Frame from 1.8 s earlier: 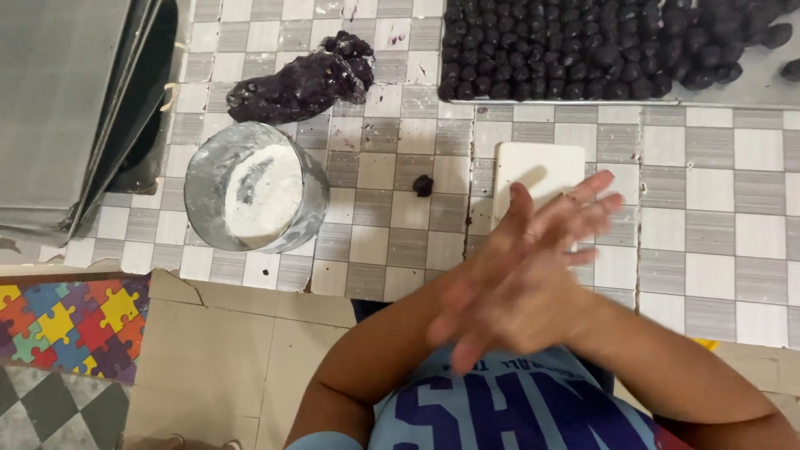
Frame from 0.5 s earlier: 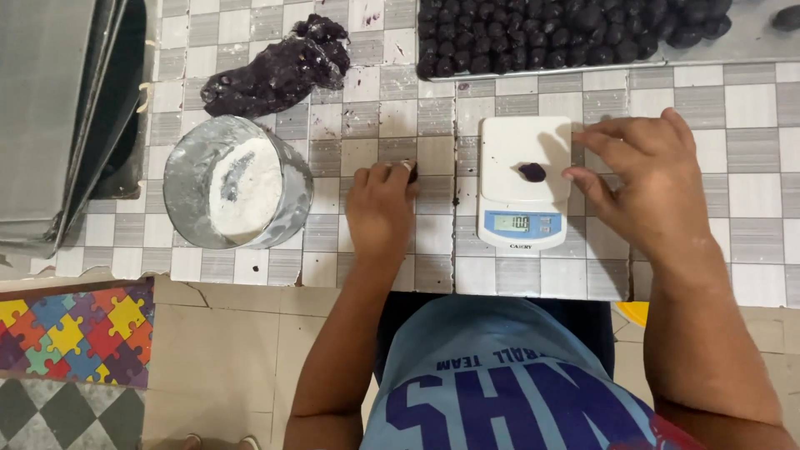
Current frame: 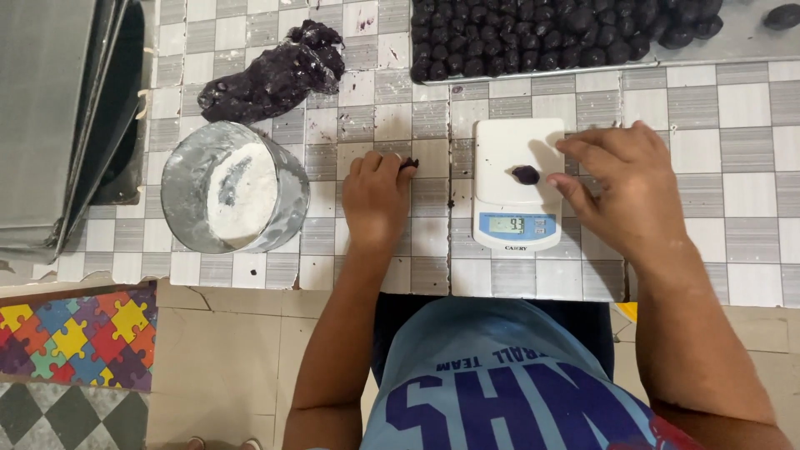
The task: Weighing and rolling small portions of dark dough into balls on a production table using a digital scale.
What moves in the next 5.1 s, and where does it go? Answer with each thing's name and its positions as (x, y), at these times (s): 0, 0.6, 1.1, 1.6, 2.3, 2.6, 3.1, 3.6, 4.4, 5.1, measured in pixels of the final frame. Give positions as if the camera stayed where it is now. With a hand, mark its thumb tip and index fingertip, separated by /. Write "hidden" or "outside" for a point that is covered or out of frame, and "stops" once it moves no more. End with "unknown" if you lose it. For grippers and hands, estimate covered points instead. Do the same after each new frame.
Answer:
round flour container: (235, 188) (235, 188) (235, 188) (235, 188) (235, 188) (230, 187) (169, 61) stops
large dark dough lump: (275, 77) (275, 77) (275, 77) (266, 76) (296, 111) (287, 107) (282, 88) (302, 111) (305, 109) (308, 108)
dark dough log: hidden hidden hidden hidden hidden hidden hidden hidden (386, 151) (407, 146)
small dark dough scrap: (409, 164) (413, 177) (413, 177) (413, 177) (413, 177) (413, 177) (412, 180) (412, 184) hidden hidden
small dark dough ball: (526, 175) (515, 193) (503, 213) hidden hidden hidden hidden hidden hidden hidden
left hand: (410, 166)/(400, 167) (411, 134)/(485, 112) (556, 107)/outside (332, 26)/(293, 41) (352, 159)/(348, 133) (302, 225)/(269, 192) (175, 125)/(146, 93) (313, 111)/(327, 100) (268, 111)/(255, 82) (259, 109)/(232, 83)
right hand: (551, 179)/(560, 145) (422, 240)/(402, 225) (528, 224)/(503, 188) (656, 2)/outside (567, 69)/(588, 11) (388, 136)/(387, 58) (337, 136)/(329, 97) (402, 215)/(386, 172) (330, 133)/(346, 114) (316, 156)/(343, 87)

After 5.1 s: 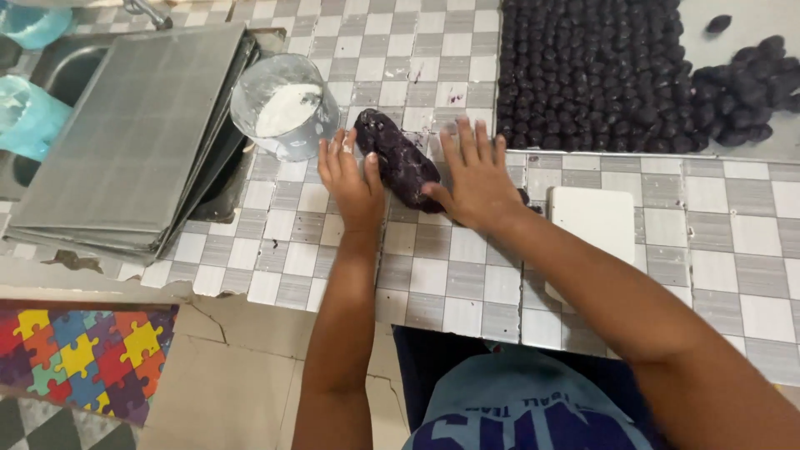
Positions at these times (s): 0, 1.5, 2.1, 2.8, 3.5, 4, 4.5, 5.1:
large dark dough lump: (399, 160) (399, 160) (399, 160) (402, 146) (406, 139) stops
dark dough log: (490, 201) (501, 213) (502, 207) (501, 257) (462, 279) (466, 223) (471, 209) (454, 271)
left hand: (371, 156)/(353, 133) (550, 189)/(508, 141) (544, 184)/(506, 137) (471, 149)/(418, 119) (484, 296)/(471, 266) (515, 193)/(479, 152) (529, 160)/(492, 121) (463, 269)/(443, 238)
right hand: (418, 199)/(444, 147) (739, 174)/(799, 110) (731, 182)/(788, 119) (762, 160)/outside (760, 168)/(798, 121) outside (757, 160)/(789, 124) (452, 294)/(460, 240)

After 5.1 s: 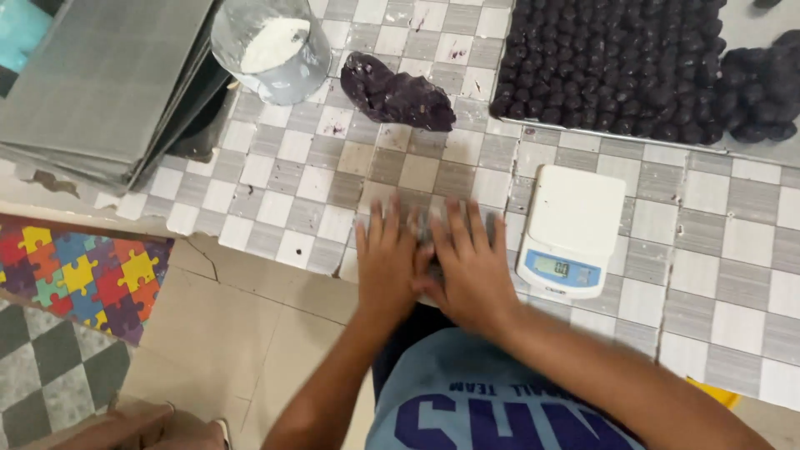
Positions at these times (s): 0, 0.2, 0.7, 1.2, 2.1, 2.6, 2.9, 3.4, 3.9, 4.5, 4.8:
dark dough log: (425, 245) (425, 225) (432, 231) (440, 247) (432, 238) (429, 234) (431, 236) (428, 233) (425, 239) (429, 236) (434, 239)
small dark dough portion: hidden hidden hidden hidden (527, 247) (588, 205) (588, 205) (577, 226) (592, 208) (569, 180) (569, 180)
small dark dough portion: hidden hidden hidden hidden hidden hidden hidden hidden (657, 245) (594, 215) (596, 245)
left hand: (435, 243)/(420, 209) (415, 202)/(395, 165) (425, 234)/(398, 185) (459, 274)/(430, 219) (498, 255)/(490, 238) (492, 253)/(477, 229) (486, 249)/(472, 239) (553, 273)/(533, 220) (506, 228)/(507, 223) (513, 245)/(498, 209) (598, 230)/(587, 239)
right hand: (419, 268)/(435, 213) (419, 222)/(440, 157) (429, 253)/(447, 195) (463, 302)/(466, 222) (521, 248)/(519, 232) (484, 241)/(495, 207) (480, 242)/(473, 229) (591, 224)/(579, 201) (613, 230)/(611, 219) (582, 222)/(601, 195) (577, 249)/(596, 201)

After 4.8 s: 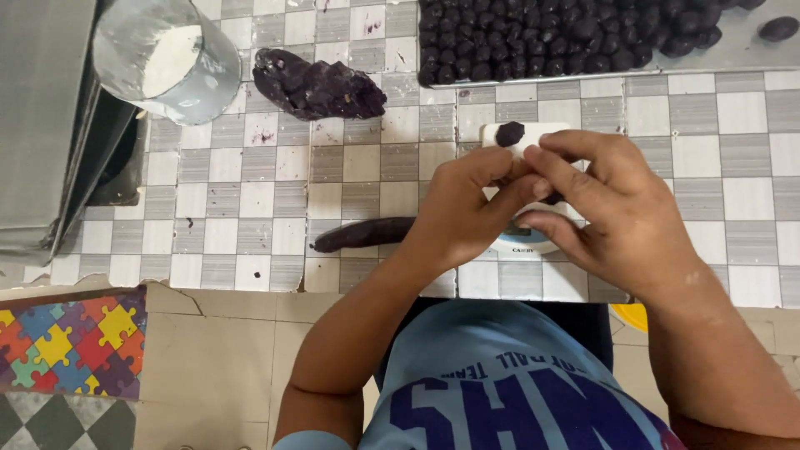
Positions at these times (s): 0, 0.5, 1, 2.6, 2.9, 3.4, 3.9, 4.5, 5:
small dark dough portion: (510, 132) (510, 132) (481, 169) hidden hidden hidden hidden hidden hidden
small dark dough portion: (550, 194) (546, 170) hidden (535, 174) (511, 162) (450, 216) (553, 187) hidden hidden
small dark dough portion: hidden hidden hidden (610, 185) (565, 167) (552, 172) (552, 172) (552, 172) (545, 191)
left hand: (541, 183)/(534, 194) (424, 225)/(411, 200) (470, 197)/(468, 170) (534, 189)/(533, 187) (417, 232)/(390, 184) (405, 128)/(462, 84) (479, 113)/(574, 99) (379, 178)/(400, 74) (467, 163)/(485, 141)
right hand: (527, 206)/(533, 153) (524, 180)/(537, 142) (474, 182)/(472, 138) (576, 182)/(601, 166) (540, 184)/(554, 161) (430, 228)/(432, 168) (498, 255)/(595, 96) unknown

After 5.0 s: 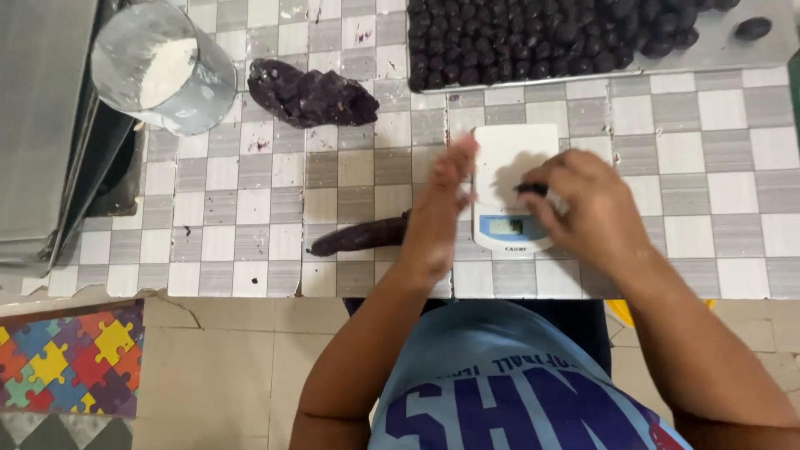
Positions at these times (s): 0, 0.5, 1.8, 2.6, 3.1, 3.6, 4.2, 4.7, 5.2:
small dark dough portion: (532, 190) (537, 181) (524, 186) (565, 189) (577, 188) (559, 185) (536, 180) stops
small dark dough portion: hidden hidden hidden hidden (517, 163) (516, 167) hidden hidden (513, 234)
left hand: (457, 164)/(475, 144) (458, 195)/(449, 194) (419, 240)/(405, 234) (550, 193)/(547, 192) (417, 198)/(418, 190) (391, 246)/(394, 229) (444, 228)/(495, 166) (477, 214)/(504, 157) (460, 222)/(502, 141)
right hand: (526, 195)/(526, 179) (531, 186)/(529, 170) (530, 165)/(532, 156) (543, 211)/(549, 168) (550, 205)/(556, 172) (509, 191)/(520, 151) (416, 336)/(395, 242) (442, 350)/(515, 216) (556, 152)/(580, 107)

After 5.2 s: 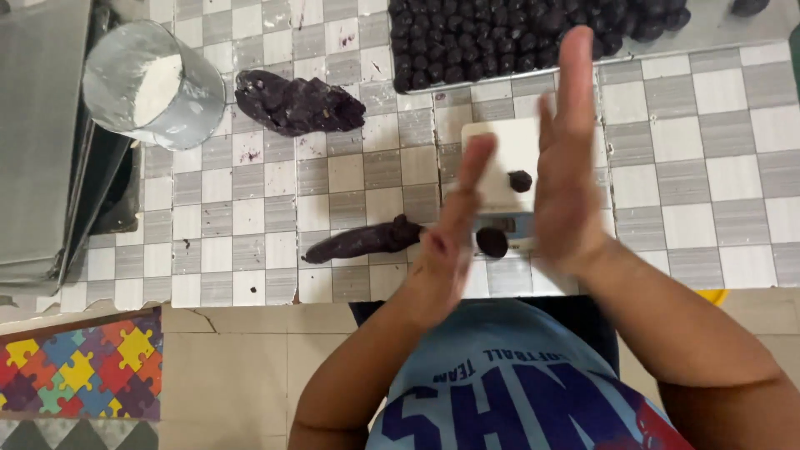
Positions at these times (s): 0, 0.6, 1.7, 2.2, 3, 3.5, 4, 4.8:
dark dough log: (365, 240) (365, 240) (367, 240) (360, 236) (362, 237) (363, 239) (345, 246) (353, 246)
small dark dough portion: (519, 181) (519, 181) (510, 187) (527, 183) (561, 177) hidden hidden hidden
small dark dough portion: hidden hidden hidden hidden hidden (404, 226) (523, 134) (499, 165)
left hand: (438, 232)/(480, 146) (367, 297)/(369, 298) (423, 243)/(405, 217) (426, 198)/(415, 144) (424, 248)/(396, 194) (389, 233)/(387, 222) (405, 229)/(388, 219) (406, 242)/(384, 240)
right hand: (538, 153)/(560, 107) (546, 317)/(532, 315) (517, 202)/(506, 183) (469, 197)/(465, 179) (590, 163)/(560, 157) (392, 244)/(386, 212) (535, 156)/(516, 120) (417, 228)/(406, 219)

